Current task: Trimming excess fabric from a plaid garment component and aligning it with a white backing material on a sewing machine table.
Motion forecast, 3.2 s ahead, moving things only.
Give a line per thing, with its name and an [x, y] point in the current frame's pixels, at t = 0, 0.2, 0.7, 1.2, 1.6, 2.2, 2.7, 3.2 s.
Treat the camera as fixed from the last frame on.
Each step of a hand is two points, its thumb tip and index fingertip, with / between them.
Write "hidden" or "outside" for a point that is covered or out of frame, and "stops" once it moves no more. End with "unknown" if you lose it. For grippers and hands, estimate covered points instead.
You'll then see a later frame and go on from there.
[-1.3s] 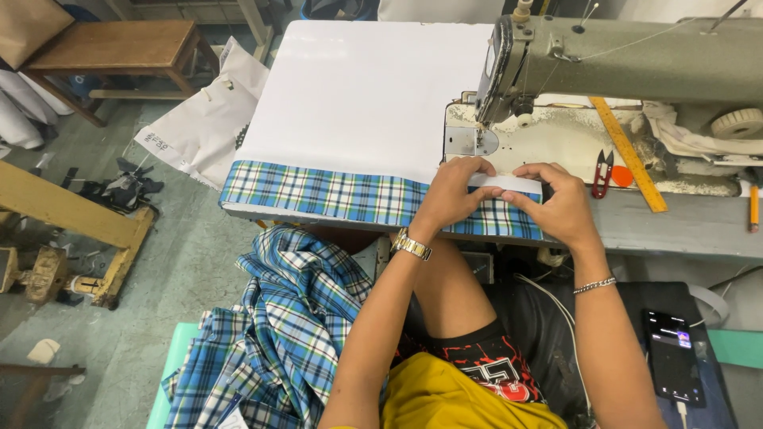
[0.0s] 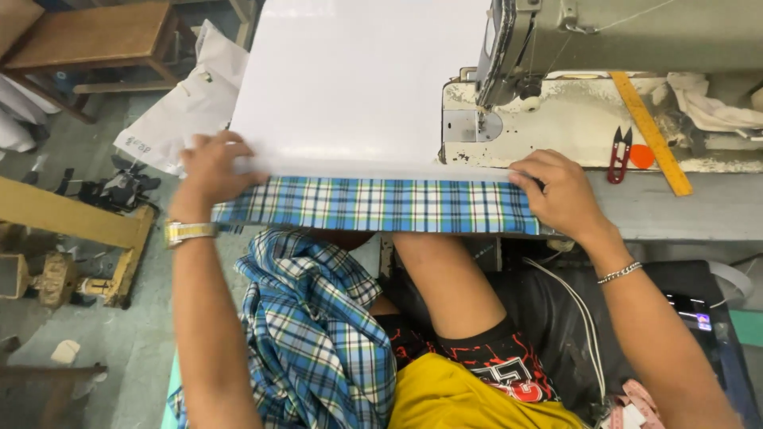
blue plaid strip with white backing: [372, 201] [358, 199] [326, 148] [346, 155] [346, 161] [339, 159] [338, 161] [341, 166]
crumpled blue plaid garment: [310, 328] [310, 328] [310, 328] [310, 328] [299, 320] [334, 291] stops
left hand: [266, 179]/[255, 160] [219, 162]/[198, 157] [222, 135]/[217, 109] [264, 125]/[233, 106] [368, 333]/[365, 311] [424, 202]/[421, 192] [452, 109]/[478, 105] [465, 108]/[475, 101]
right hand: [514, 172]/[507, 174] [506, 178]/[509, 173] [508, 130]/[510, 122] [491, 158]/[490, 162] [492, 157]/[489, 158] [492, 154]/[486, 153] [492, 156]/[488, 157] [486, 148]/[485, 156]

